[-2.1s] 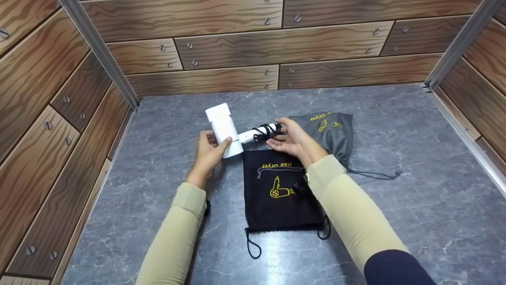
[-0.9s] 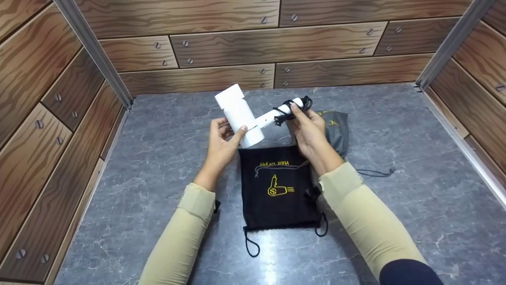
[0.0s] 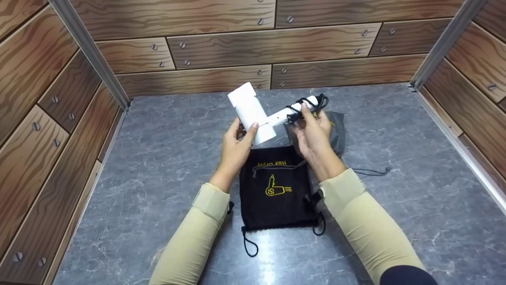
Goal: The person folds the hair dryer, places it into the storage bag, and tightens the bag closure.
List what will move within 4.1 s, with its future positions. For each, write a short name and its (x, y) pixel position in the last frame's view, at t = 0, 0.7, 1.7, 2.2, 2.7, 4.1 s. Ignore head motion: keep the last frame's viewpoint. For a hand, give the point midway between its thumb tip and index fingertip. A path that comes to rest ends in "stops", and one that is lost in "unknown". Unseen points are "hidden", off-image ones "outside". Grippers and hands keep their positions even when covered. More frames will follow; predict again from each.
white folding hair dryer with black cord: (265, 116) (270, 115) (279, 127) (285, 135) (284, 135) (319, 124)
left hand: (260, 123) (263, 121) (272, 130) (281, 139) (282, 139) (289, 220)
right hand: (310, 108) (315, 109) (309, 118) (303, 127) (302, 134) (340, 125)

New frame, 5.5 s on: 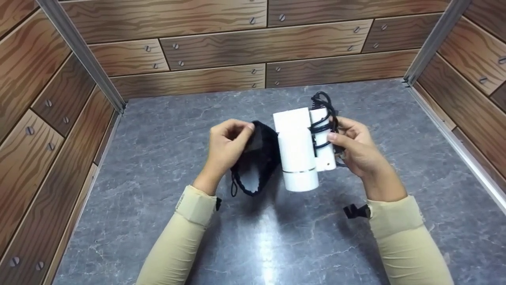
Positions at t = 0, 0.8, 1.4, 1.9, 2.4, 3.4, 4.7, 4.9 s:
white folding hair dryer with black cord: (304, 146) (293, 155) (292, 158) (292, 166) (288, 168) (290, 172) (288, 169) (289, 168)
black drawstring storage bag: (256, 157) (252, 147) (247, 145) (241, 145) (238, 143) (239, 146) (241, 151) (242, 150)
left hand: (261, 132) (259, 125) (263, 129) (267, 130) (275, 137) (280, 144) stops
right hand: (329, 134) (316, 145) (310, 147) (298, 157) (292, 157) (290, 160) (298, 167) (296, 163)

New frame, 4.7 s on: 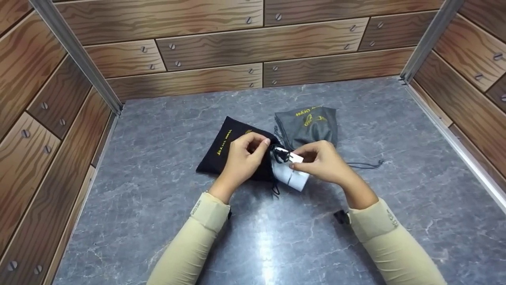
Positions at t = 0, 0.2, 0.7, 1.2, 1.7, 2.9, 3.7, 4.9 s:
white folding hair dryer with black cord: (286, 168) (287, 167) (289, 168) (287, 169) (286, 168) (281, 166) (282, 162) (273, 170)
right hand: (296, 166) (294, 162) (289, 156) (290, 164) (298, 176) (287, 167) (290, 158) (285, 171)

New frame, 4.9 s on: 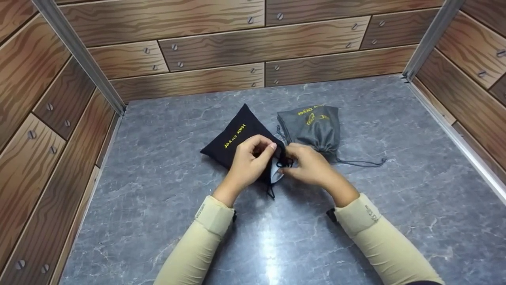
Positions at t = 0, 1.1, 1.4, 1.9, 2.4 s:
left hand: (282, 151) (275, 206) (268, 199) (248, 189) (224, 175)
right hand: (288, 170) (304, 159) (308, 155) (316, 150) (339, 143)

